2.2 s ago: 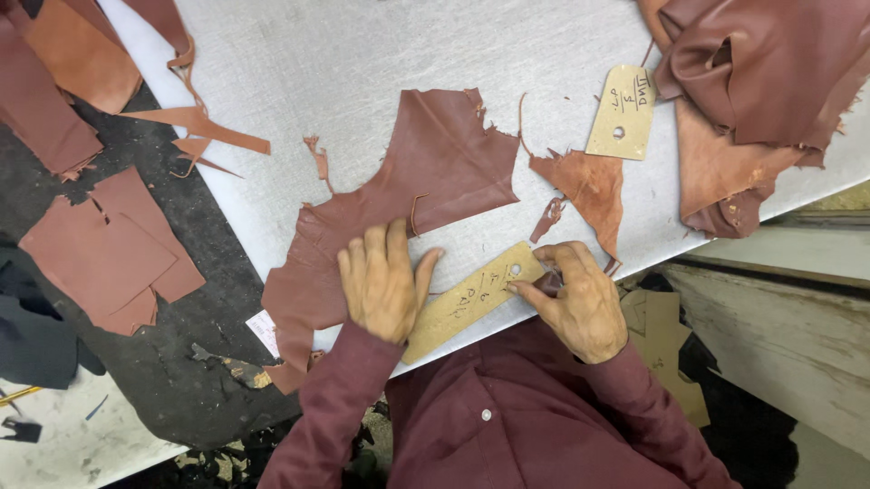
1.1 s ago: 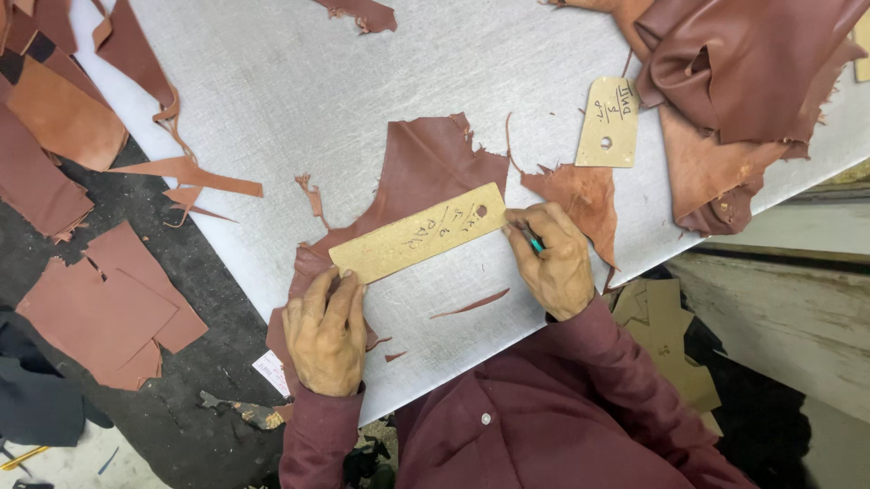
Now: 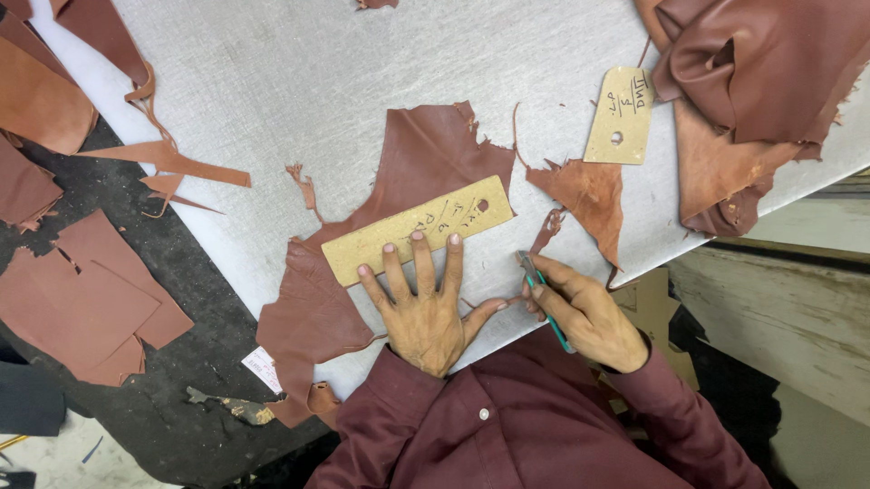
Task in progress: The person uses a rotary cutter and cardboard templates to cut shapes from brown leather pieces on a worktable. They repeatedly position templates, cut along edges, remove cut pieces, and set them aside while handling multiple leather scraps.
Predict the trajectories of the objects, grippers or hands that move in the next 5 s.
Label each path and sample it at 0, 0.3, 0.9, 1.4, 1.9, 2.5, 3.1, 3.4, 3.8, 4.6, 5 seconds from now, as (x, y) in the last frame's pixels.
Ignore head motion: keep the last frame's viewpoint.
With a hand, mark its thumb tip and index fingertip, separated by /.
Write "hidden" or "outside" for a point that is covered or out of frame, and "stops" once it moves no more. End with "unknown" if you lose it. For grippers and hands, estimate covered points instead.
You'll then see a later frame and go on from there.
long cardboard template: (417, 230) (420, 228) (431, 222) (422, 231) (421, 226) (455, 229) (451, 228) (452, 229) (439, 289) (425, 284) (433, 283)
teal-handled cutting knife: (546, 303) (537, 244) (429, 196) (621, 156) (515, 181) (426, 318) (396, 338) (380, 348) (481, 304) (487, 285) (492, 283)
rectangular brown leather strip: hidden hidden hidden hidden hidden hidden hidden hidden (402, 238) (411, 225) (419, 224)
left hand: (506, 304)/(454, 238) (507, 302)/(451, 236) (511, 310)/(454, 248) (515, 306)/(459, 236) (446, 247)/(464, 197) (423, 201)/(462, 195) (422, 232)/(460, 213) (416, 240)/(456, 214) (406, 312)/(419, 276) (374, 240)/(339, 222) (371, 244)/(354, 226)
right hand: (539, 292)/(522, 260) (526, 252)/(525, 232) (352, 246)/(324, 227) (532, 184)/(500, 163) (526, 199)/(521, 174) (422, 311)/(425, 288) (340, 312)/(338, 297) (395, 362)/(391, 340) (451, 299)/(468, 266) (458, 283)/(463, 251) (459, 275)/(466, 247)

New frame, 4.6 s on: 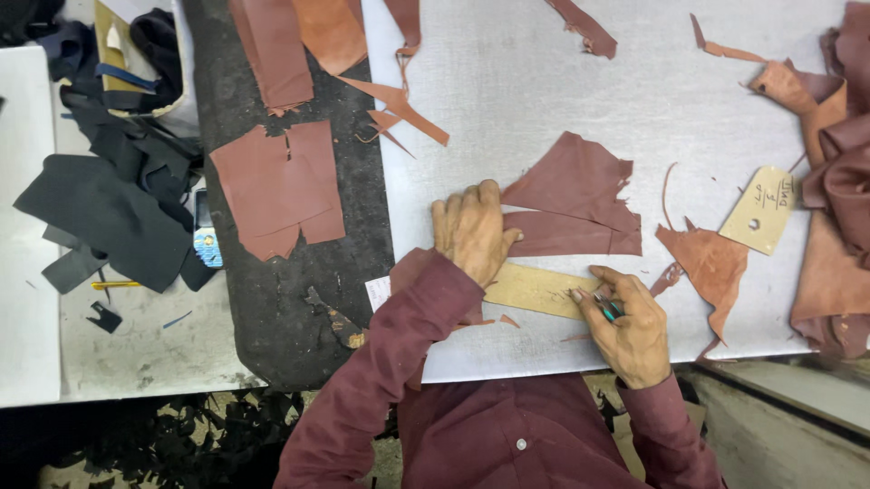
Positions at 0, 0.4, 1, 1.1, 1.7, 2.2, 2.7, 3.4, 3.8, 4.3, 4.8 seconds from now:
long cardboard template: (540, 291) (546, 292) (552, 299) (550, 300) (550, 303) (570, 307) stops
short rounded cardboard template: (760, 209) (760, 209) (760, 209) (760, 209) (760, 209) (760, 209) (798, 211) (589, 266) (558, 220) stops
teal-handled cutting knife: (608, 307) (612, 308) (624, 310) (622, 310) (622, 305) (697, 326) (830, 253) (636, 336) (646, 303) (607, 295) (654, 283)
irregular brown leather piece: (571, 186) (571, 186) (571, 186) (571, 186) (571, 186) (595, 198) (571, 204) (561, 188) stops
rectangular brown leather strip: (551, 234) (556, 235) (412, 203) (375, 173) (265, 22) (283, 44) (301, 65) stops
left hand: (516, 233)/(495, 206) (514, 234)/(505, 215) (368, 185)/(368, 162) (332, 151)/(342, 121) (254, 63)/(225, 31) (549, 202)/(532, 171) (549, 214)/(544, 197) (583, 280)/(576, 258) (543, 213)/(520, 180) (539, 244)/(533, 209) (545, 241)/(546, 205)
right hand: (579, 297)/(594, 270) (582, 290)/(597, 268) (594, 293)/(608, 276) (592, 292)/(605, 275) (597, 286)/(606, 276) (678, 300)/(693, 284) (780, 238)/(843, 238) (605, 311)/(599, 300) (627, 288)/(637, 253) (603, 296)/(606, 273) (635, 264)/(646, 243)

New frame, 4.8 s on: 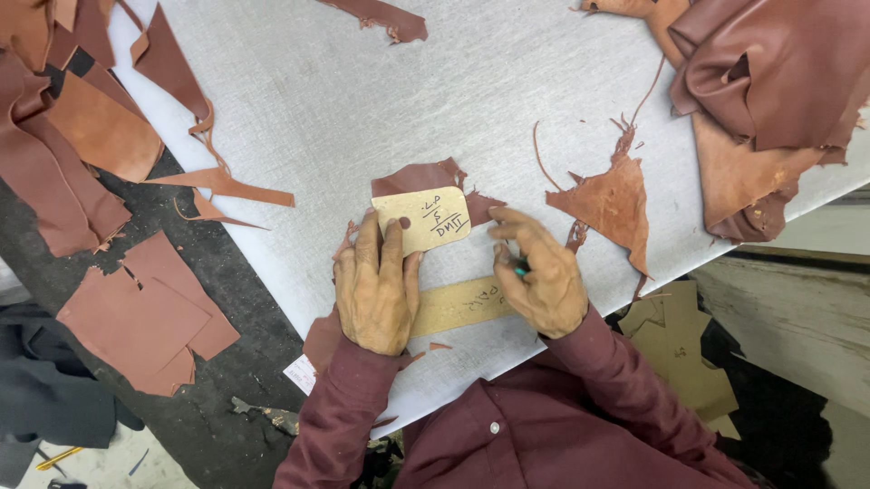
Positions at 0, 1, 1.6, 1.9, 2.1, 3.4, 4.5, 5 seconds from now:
teal-handled cutting knife: (519, 269) (509, 254) (495, 277) (494, 278) (493, 278) (495, 271) (484, 272) (486, 276)
left hand: (415, 255)/(397, 221) (424, 255)/(409, 220) (426, 250)/(395, 222) (425, 251)/(395, 221) (425, 251)/(395, 220) (424, 251)/(394, 220) (428, 258)/(419, 221) (419, 258)/(418, 220)
right hand: (497, 255)/(498, 231) (489, 231)/(494, 210) (485, 270)/(471, 224) (485, 275)/(471, 224) (487, 275)/(473, 222) (486, 271)/(474, 214) (478, 277)/(461, 217) (480, 277)/(461, 218)

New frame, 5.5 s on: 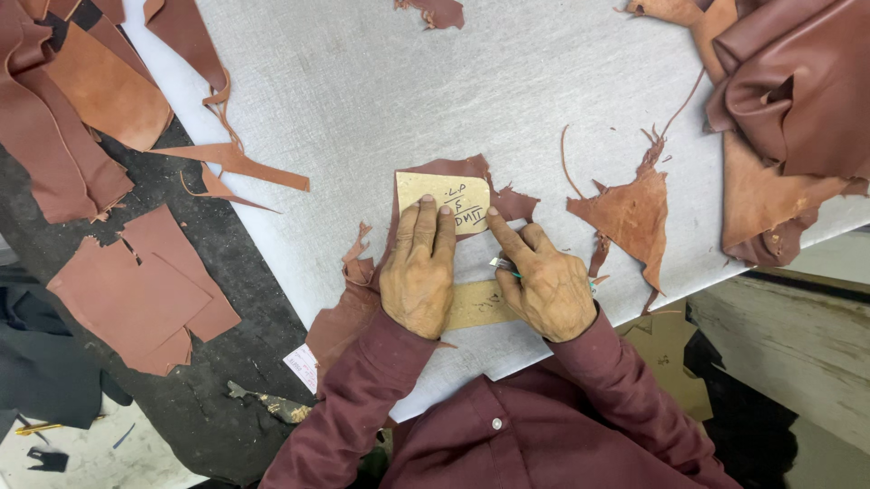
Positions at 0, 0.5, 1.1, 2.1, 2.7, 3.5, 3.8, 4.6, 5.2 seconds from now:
short rounded cardboard template: (443, 204) (448, 204) (453, 201) (429, 204) (447, 209) (434, 208) (433, 207) (460, 221) (471, 212)
teal-handled cutting knife: (511, 269) (514, 267) (519, 265) hidden hidden hidden hidden (523, 273) (528, 259)
left hand: (433, 252)/(443, 210) (431, 251)/(446, 210) (433, 249)/(451, 210) (436, 246)/(434, 199) (434, 240)/(439, 195) (426, 238)/(465, 192) (429, 235)/(463, 191) (461, 207)/(470, 189) (449, 229)/(468, 195)
right hand: (503, 267)/(492, 210) (504, 267)/(496, 208) (506, 267)/(501, 207) (435, 185)/(413, 164) (534, 211)/(502, 180) (495, 233)/(493, 199) (484, 269)/(485, 238) (456, 271)/(431, 248) (452, 263)/(438, 246)

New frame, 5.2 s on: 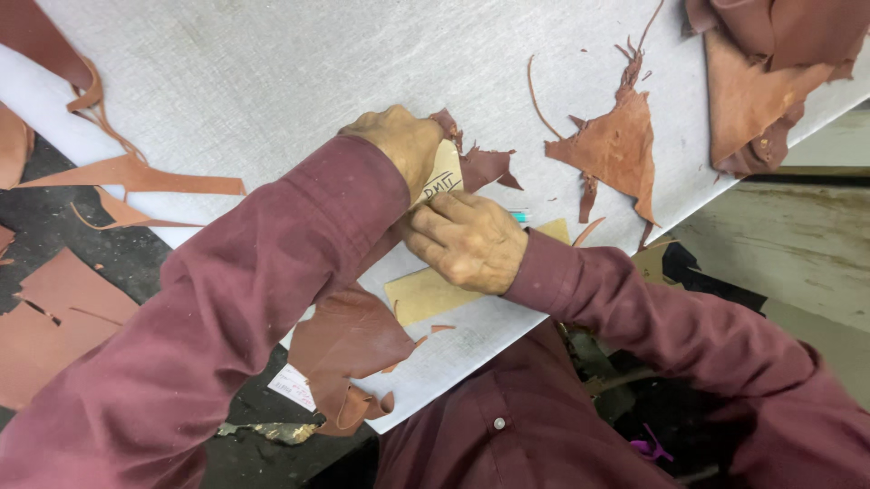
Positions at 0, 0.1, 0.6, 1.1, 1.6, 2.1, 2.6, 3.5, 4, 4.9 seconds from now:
short rounded cardboard template: (439, 174) (440, 176) (441, 182) (436, 192) (424, 192) (410, 192) (395, 192) (499, 227) (494, 214) (362, 314)
teal-handled cutting knife: (515, 217) (556, 195) (605, 123) (488, 257) (434, 273) (379, 289) (495, 248) (568, 228) (562, 212) (491, 280)
irregular brown leather piece: (450, 136) (450, 136) (450, 136) (450, 136) (450, 136) (450, 136) (450, 136) (404, 142) hidden hidden
small rounded brown leather cutout: hidden hidden hidden hidden hidden hidden hidden (411, 155) (248, 304) (272, 347)
small triangular brown leather offcut: (488, 168) (488, 168) (480, 171) (486, 134) stops
left hand: (418, 197)/(430, 152) (426, 207)/(423, 163) (425, 185)/(426, 145) (432, 152)/(444, 138) (456, 135)/(469, 118) (455, 136)/(469, 112) (385, 273)/(378, 242) (376, 169)/(351, 161) (268, 308)/(236, 284) (295, 372)/(293, 342)
right hand: (430, 238)/(410, 222) (460, 220)/(436, 203) (506, 176)/(483, 168) (482, 263)/(479, 237) (352, 234)/(351, 202) (395, 322)/(389, 287) (452, 242)/(467, 190) (524, 230)/(525, 214) (520, 214)/(519, 198) (445, 287)/(435, 243)

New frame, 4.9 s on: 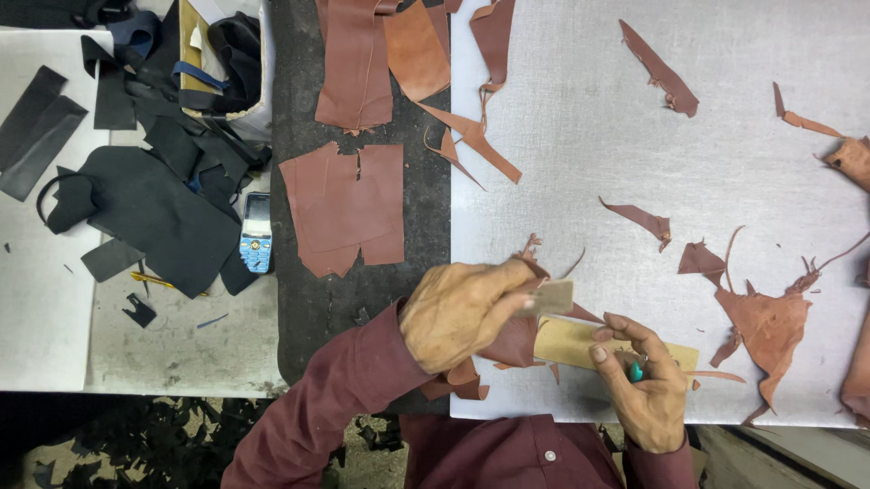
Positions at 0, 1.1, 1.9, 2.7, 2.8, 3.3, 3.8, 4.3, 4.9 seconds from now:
short rounded cardboard template: (564, 311) (621, 326) (613, 325) (608, 326) (606, 326) (605, 327) (602, 324) (592, 332) (586, 332)
teal-handled cutting knife: (635, 369) (655, 350) (650, 347) (644, 351) (643, 351) (640, 351) (636, 349) (627, 360) hidden
small rounded brown leather cutout: (523, 281) (382, 213) (353, 241) (408, 39) (412, 38) (417, 25) outside hidden hidden
left hand: (530, 303)/(532, 289) (375, 254)/(350, 221) (350, 216)/(336, 196) (396, 41)/(386, 17) (401, 44)/(388, 13) (410, 54)/(399, 11) (418, 24)/outside outside outside
right hand: (594, 350)/(606, 316) (625, 333)/(628, 319) (618, 331)/(621, 320) (612, 334)/(614, 322) (612, 332)/(614, 322) (611, 333)/(610, 324) (605, 328)/(609, 325) (595, 337)/(605, 331) (593, 341)/(602, 337)

